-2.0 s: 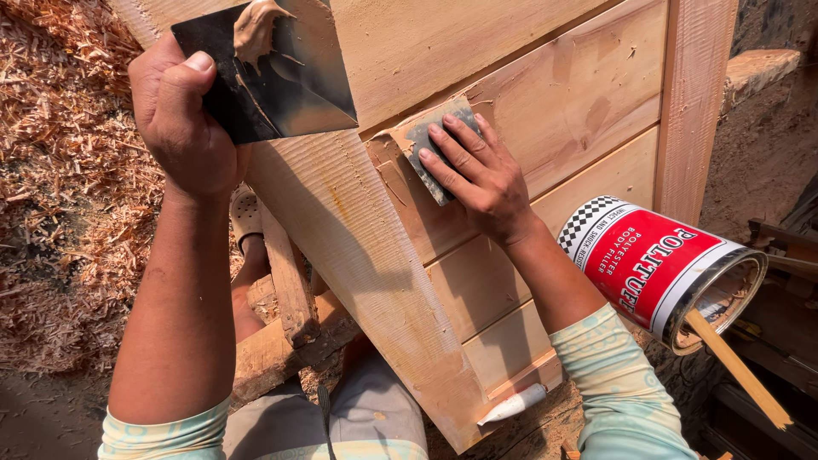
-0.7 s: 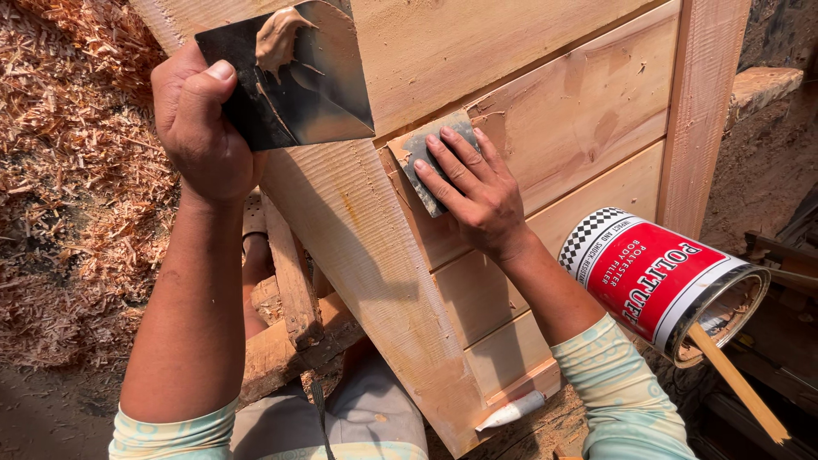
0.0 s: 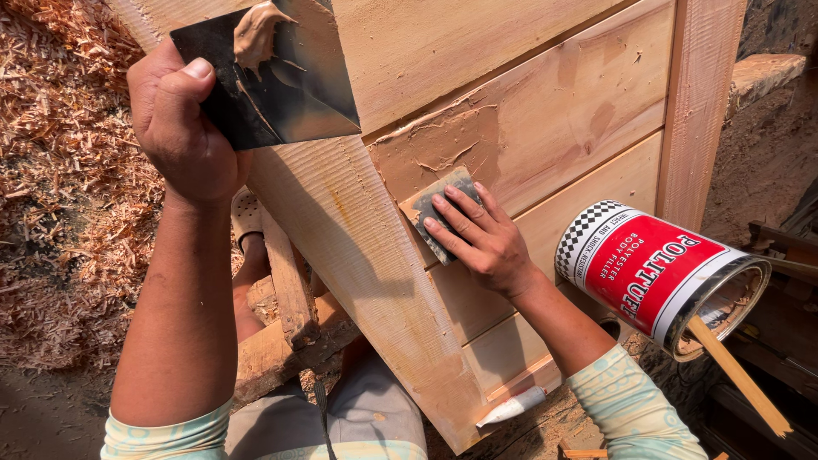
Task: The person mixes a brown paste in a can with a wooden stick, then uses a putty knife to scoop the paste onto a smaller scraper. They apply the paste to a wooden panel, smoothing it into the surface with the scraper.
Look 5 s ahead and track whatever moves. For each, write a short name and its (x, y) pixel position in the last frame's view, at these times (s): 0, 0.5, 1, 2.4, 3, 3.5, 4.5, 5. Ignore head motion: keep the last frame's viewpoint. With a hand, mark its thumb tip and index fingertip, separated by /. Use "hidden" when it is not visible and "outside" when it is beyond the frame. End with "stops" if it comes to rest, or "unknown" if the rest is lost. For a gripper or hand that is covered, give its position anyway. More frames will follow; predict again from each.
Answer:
large black metal scraper: (272, 73) (266, 73) (258, 74) (249, 75) (242, 71) (258, 77) (252, 79) (253, 81)
small grey putty scraper: (445, 215) (438, 171) (442, 197) (482, 145) (477, 212) (497, 134) (456, 186) (450, 244)
left hand: (192, 76)/(220, 72) (184, 75)/(199, 52) (177, 77)/(188, 84) (170, 79)/(221, 53) (163, 75)/(212, 62) (191, 90)/(198, 96) (170, 84)/(197, 91) (173, 78)/(200, 82)
right hand: (448, 238)/(428, 219) (446, 193)/(422, 176) (448, 219)/(427, 203) (488, 165)/(467, 146) (484, 236)/(463, 209) (509, 161)/(487, 127) (467, 213)/(440, 176) (463, 273)/(437, 241)

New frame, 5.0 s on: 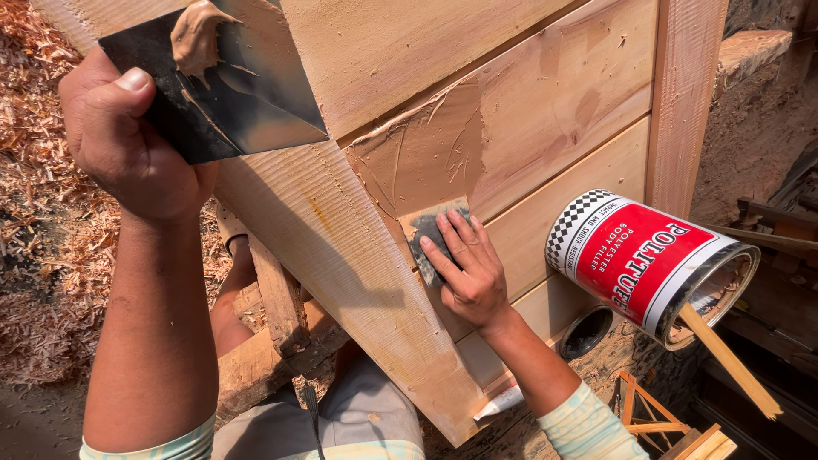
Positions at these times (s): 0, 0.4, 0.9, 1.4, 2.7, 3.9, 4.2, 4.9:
large black metal scraper: (219, 79) (236, 77) (228, 75) (215, 79) (208, 78) (204, 80) (214, 80) (214, 81)
small grey putty scraper: (438, 240) (434, 193) (418, 203) (465, 237) (461, 227) (461, 223) (470, 218) (456, 121)
left hand: (129, 79)/(159, 82) (163, 82)/(168, 88) (143, 83)/(160, 89) (119, 73)/(169, 62) (115, 76)/(132, 80) (105, 74)/(149, 82) (138, 91)/(148, 98) (125, 91)/(165, 80)
right hand: (453, 268)/(425, 237) (449, 221)/(425, 190) (427, 227)/(405, 207) (479, 265)/(452, 239) (467, 252)/(450, 225) (475, 250)/(450, 223) (483, 242)/(463, 213) (456, 145)/(444, 125)

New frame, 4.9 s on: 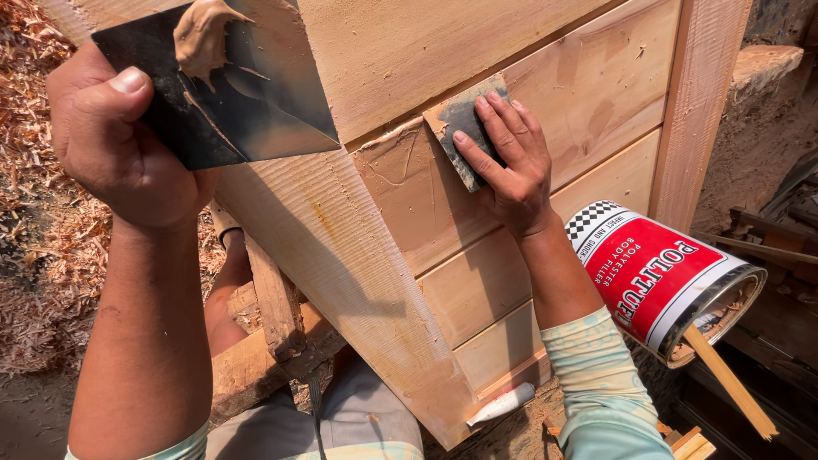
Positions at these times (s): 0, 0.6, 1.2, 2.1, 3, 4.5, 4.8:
large black metal scraper: (224, 80) (223, 84) (223, 84) (224, 82) (234, 82) (259, 84) (243, 82)
small grey putty scraper: (470, 130) (472, 141) (471, 130) (478, 185) (441, 159) (422, 187) (435, 229)
left hand: (128, 88)/(171, 77) (126, 92)/(174, 89) (120, 90)/(188, 82) (124, 90)/(172, 101) (154, 96)/(164, 102) (182, 97)/(184, 92) (165, 97)/(164, 88)
right hand: (469, 155)/(458, 134) (475, 165)/(460, 145) (470, 156)/(457, 136) (492, 216)/(467, 184) (441, 183)/(427, 157) (439, 219)/(408, 185) (452, 262)/(425, 230)

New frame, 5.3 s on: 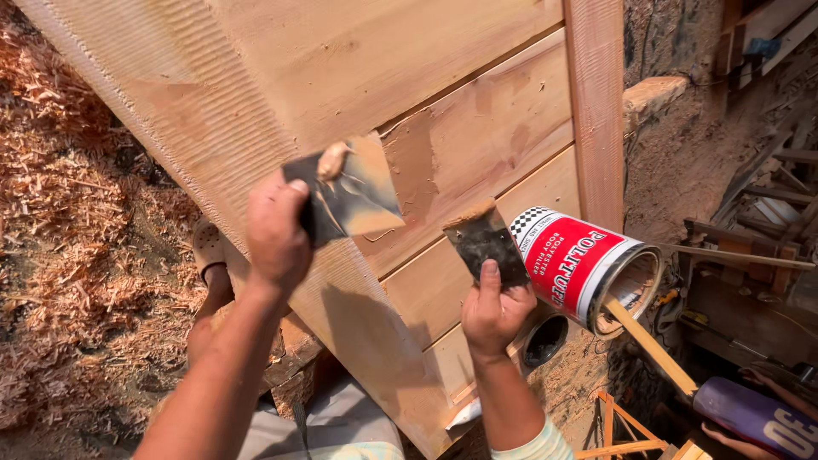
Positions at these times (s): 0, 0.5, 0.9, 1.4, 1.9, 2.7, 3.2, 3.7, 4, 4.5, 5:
large black metal scraper: (343, 189) (418, 228) (373, 219) (244, 114) (238, 117) stops
small grey putty scraper: (486, 244) (470, 278) (440, 250) (423, 162) (427, 154) (442, 144) (448, 146) (427, 163) (413, 164) (411, 181) (413, 155)
left hand: (300, 184)/(328, 176) (383, 218)/(406, 216) (355, 196)/(358, 211) (206, 134)/(219, 111) (199, 137)/(209, 109) (194, 135)/(206, 109) (195, 137)/(205, 114) (200, 141)/(209, 113) (198, 140)/(208, 114) (194, 141)/(207, 117) (199, 138)/(212, 117)
right hand: (489, 264)/(497, 242) (469, 283)/(473, 259) (471, 262)/(447, 246) (428, 180)/(411, 162) (438, 170)/(414, 157) (444, 160)/(429, 143) (455, 167)/(434, 145) (434, 182)/(415, 155) (422, 189)/(400, 160) (422, 201)/(400, 181) (418, 176)/(402, 157)

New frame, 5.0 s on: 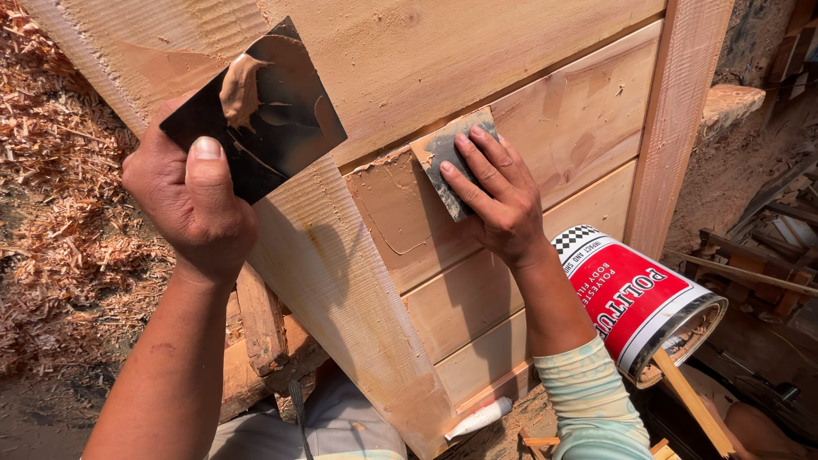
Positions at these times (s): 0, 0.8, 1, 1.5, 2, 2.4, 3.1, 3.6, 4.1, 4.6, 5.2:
large black metal scraper: (257, 111) (256, 115) (255, 114) (255, 115) (259, 121) (266, 119) (369, 182) (389, 213) (278, 120) (264, 115) (264, 119)
small grey putty scraper: (458, 162) (474, 176) (458, 166) (443, 188) (438, 218) (418, 186) (442, 221) (438, 221) (438, 211) (426, 189) (424, 189)
left hand: (207, 138)/(223, 101) (206, 145)/(218, 100) (206, 145)/(217, 95) (205, 144)/(215, 95) (210, 144)/(226, 100) (218, 149)/(231, 104) (334, 170)/(359, 155) (379, 195)/(393, 188) (213, 121)/(243, 117) (195, 127)/(233, 124) (196, 131)/(236, 114)
right hand: (460, 187)/(445, 164) (477, 197)/(460, 177) (463, 188)/(446, 168) (445, 214)/(431, 191) (442, 241)/(426, 220) (422, 212)/(405, 189) (450, 247)/(437, 224) (445, 241)/(432, 211) (450, 231)/(429, 207) (430, 210)/(415, 187) (430, 210)/(412, 189)

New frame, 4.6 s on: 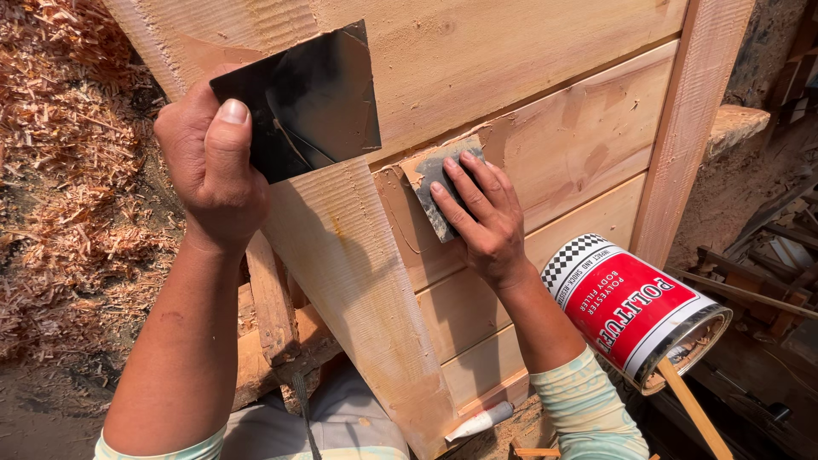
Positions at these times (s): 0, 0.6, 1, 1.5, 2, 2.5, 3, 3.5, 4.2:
large black metal scraper: (300, 102) (302, 106) (303, 106) (299, 104) (301, 104) (296, 99) (300, 103) (403, 214) (452, 242)
small grey putty scraper: (446, 187) (443, 187) (442, 192) (442, 211) (467, 202) (451, 191) (446, 252) (512, 283) (533, 315)
left hand: (237, 109)/(268, 110) (239, 113)/(273, 100) (239, 113)/(275, 102) (235, 113)/(270, 94) (238, 111)/(273, 96) (230, 110)/(268, 94) (229, 121)/(267, 97) (373, 195)/(391, 198) (423, 221)/(444, 227)
right hand: (448, 207)/(436, 184) (447, 208)/(431, 186) (448, 216)/(431, 192) (448, 235)/(431, 210) (473, 229)/(457, 202) (463, 218)/(443, 189) (458, 280)/(435, 250) (517, 300)/(522, 274) (532, 333)/(548, 309)

